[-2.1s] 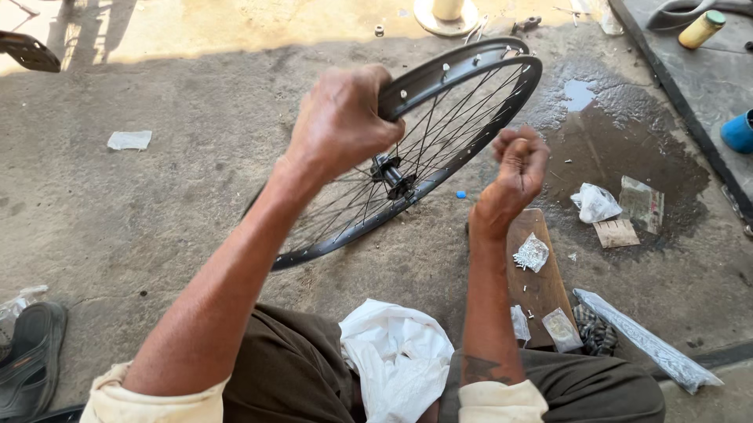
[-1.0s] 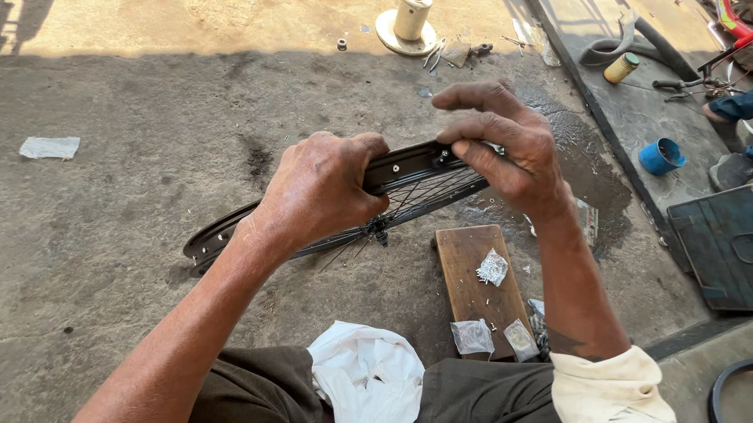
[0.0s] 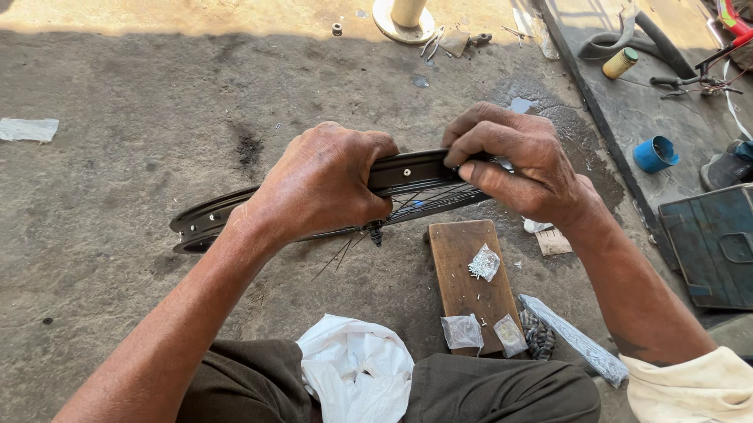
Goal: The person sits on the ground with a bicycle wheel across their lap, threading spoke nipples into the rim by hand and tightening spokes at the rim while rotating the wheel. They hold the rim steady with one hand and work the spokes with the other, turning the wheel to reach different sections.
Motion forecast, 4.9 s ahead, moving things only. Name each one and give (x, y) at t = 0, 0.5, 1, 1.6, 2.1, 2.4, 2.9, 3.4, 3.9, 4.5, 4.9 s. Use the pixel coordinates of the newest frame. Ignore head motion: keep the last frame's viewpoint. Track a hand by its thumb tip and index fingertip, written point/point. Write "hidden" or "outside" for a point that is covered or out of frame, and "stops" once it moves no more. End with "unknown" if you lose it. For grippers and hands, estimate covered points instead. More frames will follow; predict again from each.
black spoked bicycle wheel: (376, 197) (383, 202) (377, 211) (370, 219) (376, 209) (375, 210) (391, 207) (387, 196) (372, 192) (377, 192) (365, 196)
left hand: (380, 203)/(385, 173) (370, 212)/(378, 181) (307, 227)/(312, 194) (301, 228)/(319, 199) (346, 224)/(360, 194) (363, 219)/(371, 196) (384, 220)/(390, 195) (397, 204)/(397, 177) (376, 207)/(385, 174) (377, 208)/(391, 173) (340, 143)/(359, 107)
right hand: (466, 173)/(453, 158) (433, 171)/(421, 155) (520, 222)/(512, 193) (494, 236)/(481, 223) (470, 212)/(454, 186) (451, 243)/(452, 195) (475, 211)/(480, 192) (471, 195)/(489, 165) (463, 206)/(466, 175) (471, 195)/(475, 182) (482, 178)/(497, 146)

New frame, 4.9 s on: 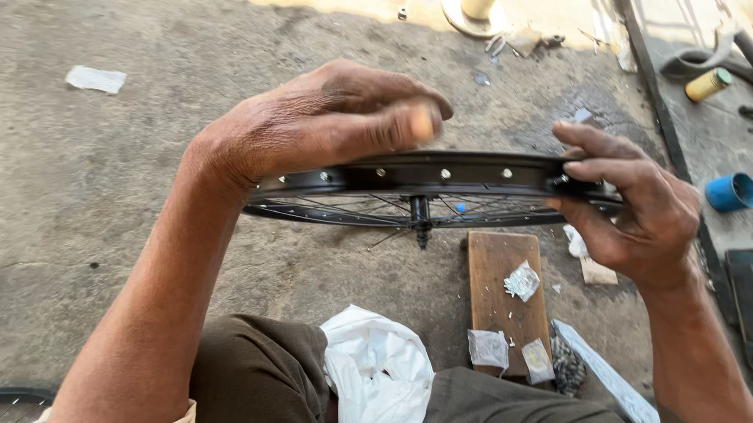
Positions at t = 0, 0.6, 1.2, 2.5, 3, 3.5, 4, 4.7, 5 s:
black spoked bicycle wheel: (420, 197) (429, 207) (429, 201) (425, 169) (389, 177) (397, 195) (402, 200) (395, 197) (392, 202)
left hand: (416, 141)/(430, 102) (453, 175)/(446, 176) (481, 164)/(456, 167) (396, 91)/(380, 112) (289, 133)/(273, 126) (340, 185)/(333, 132) (342, 193)/(346, 137) (297, 160)/(293, 111) (284, 168)/(284, 120)
right hand: (548, 196)/(574, 165) (535, 219)/(553, 173) (519, 182)/(518, 162) (482, 175)/(498, 178) (565, 168)/(594, 144) (500, 228)/(539, 193) (469, 251)/(489, 212) (498, 257)/(543, 211) (484, 266)/(518, 229)

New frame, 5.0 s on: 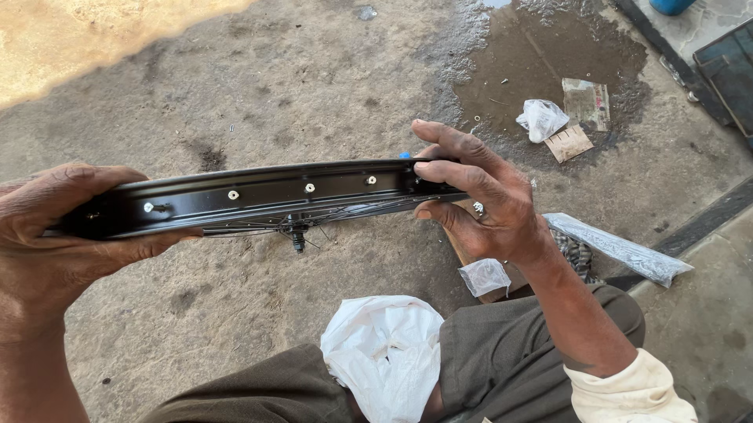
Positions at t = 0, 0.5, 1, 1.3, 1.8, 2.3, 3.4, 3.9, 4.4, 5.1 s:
black spoked bicycle wheel: (296, 208) (293, 210) (291, 207) (292, 204) (287, 196) (277, 205) (287, 190) (307, 177) (284, 192) (297, 188)
left hand: (184, 228)/(155, 185) (160, 249)/(143, 188) (169, 241)/(146, 195) (166, 241)/(148, 190) (152, 204)/(126, 161) (110, 228)/(79, 188) (204, 156)/(164, 124) (270, 100)/(227, 83) (241, 97)/(197, 70) (227, 151)/(189, 133)
right hand: (417, 219)/(423, 173) (407, 209)/(420, 177) (415, 210)/(423, 183) (415, 202)/(423, 185) (401, 197)/(397, 170) (429, 206)/(445, 179) (406, 147)/(410, 127) (343, 93)/(346, 48) (308, 70)/(302, 31) (360, 80)/(348, 33)

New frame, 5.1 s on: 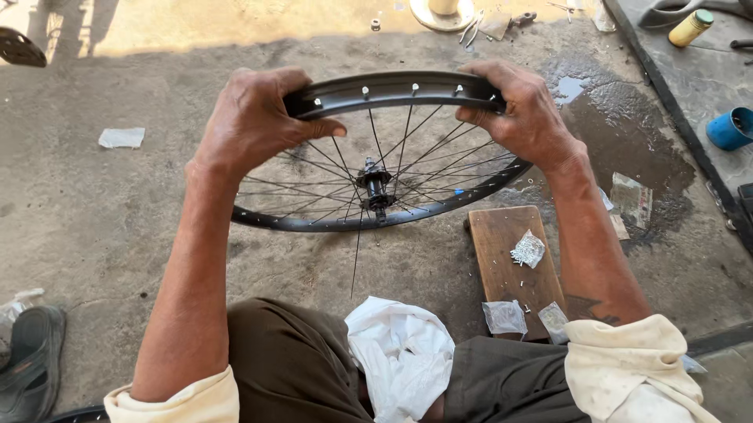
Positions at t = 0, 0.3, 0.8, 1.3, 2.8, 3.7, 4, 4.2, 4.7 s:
black spoked bicycle wheel: (374, 180) (381, 177) (375, 168) (363, 160) hidden (354, 123) (353, 124) (359, 136) (367, 177)
left hand: (336, 131)/(311, 109) (369, 117)/(331, 99) (381, 102)/(343, 82) (375, 114)/(340, 101) unknown
right hand: (456, 111)/(460, 74) (491, 81)/(484, 81) (488, 115)/(480, 107) (447, 145)/(460, 139) (539, 139)/(558, 119) (539, 88)/(531, 95) (536, 75)/(530, 92) (527, 83)/(523, 109) (475, 153)/(474, 160)

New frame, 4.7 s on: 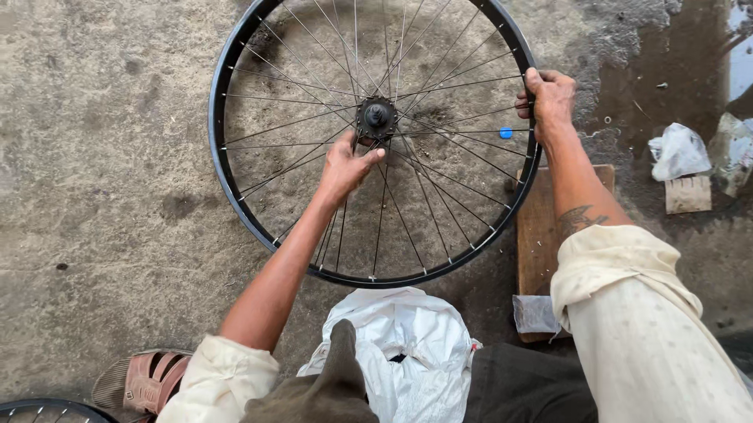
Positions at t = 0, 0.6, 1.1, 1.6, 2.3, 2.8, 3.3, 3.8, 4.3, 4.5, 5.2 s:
black spoked bicycle wheel: (376, 119) (378, 146) (378, 146) (378, 146) (378, 146) (378, 146) (378, 146) (378, 146) (383, 160) (392, 144) (415, 110)
left hand: (384, 150)/(369, 135) (381, 200)/(382, 207) (368, 207)/(371, 208) (315, 140)/(316, 135) (371, 186)/(369, 193) (374, 206)/(370, 176) (371, 240)/(383, 227) (410, 221)/(397, 221) (422, 224)/(420, 239) (436, 217)/(434, 230) (447, 190)/(439, 190)
right hand: (528, 65)/(523, 74) (421, 174)/(417, 163) (398, 182)/(393, 182) (401, 246)/(399, 232) (393, 241)/(386, 240) (397, 247)/(387, 246) (396, 245)/(395, 238) (419, 253)/(414, 241) (480, 227)/(479, 217) (494, 212)/(497, 201) (537, 255)/(543, 248)

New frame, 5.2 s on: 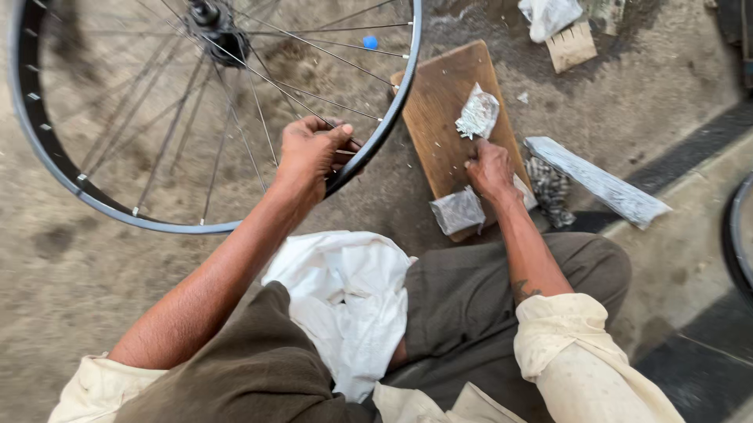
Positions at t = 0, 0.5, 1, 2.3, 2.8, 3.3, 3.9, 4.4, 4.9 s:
black spoked bicycle wheel: (219, 41) (243, 26) (313, 105) (274, 125) (231, 77) (241, 87) (241, 85) (242, 87) (253, 80)
small silver spoke nipple: hidden (426, 138) (432, 130) (448, 176) (419, 148) (417, 158) (414, 161) (412, 160) (402, 161)
left hand: (346, 125)/(341, 127) (325, 78)/(324, 92) (393, 103)/(389, 114) (435, 138)/(424, 133) (408, 110)/(396, 107) (405, 132)/(395, 128) (403, 134)/(391, 129) (401, 133)/(390, 129) (389, 131)/(378, 129)
right hand: (468, 159)/(471, 150) (432, 141)/(427, 135) (439, 133)/(440, 129) (447, 163)/(452, 159) (414, 136)/(418, 131) (413, 147)/(414, 144) (411, 149)/(413, 148) (408, 147)/(410, 148) (400, 148)/(401, 146)

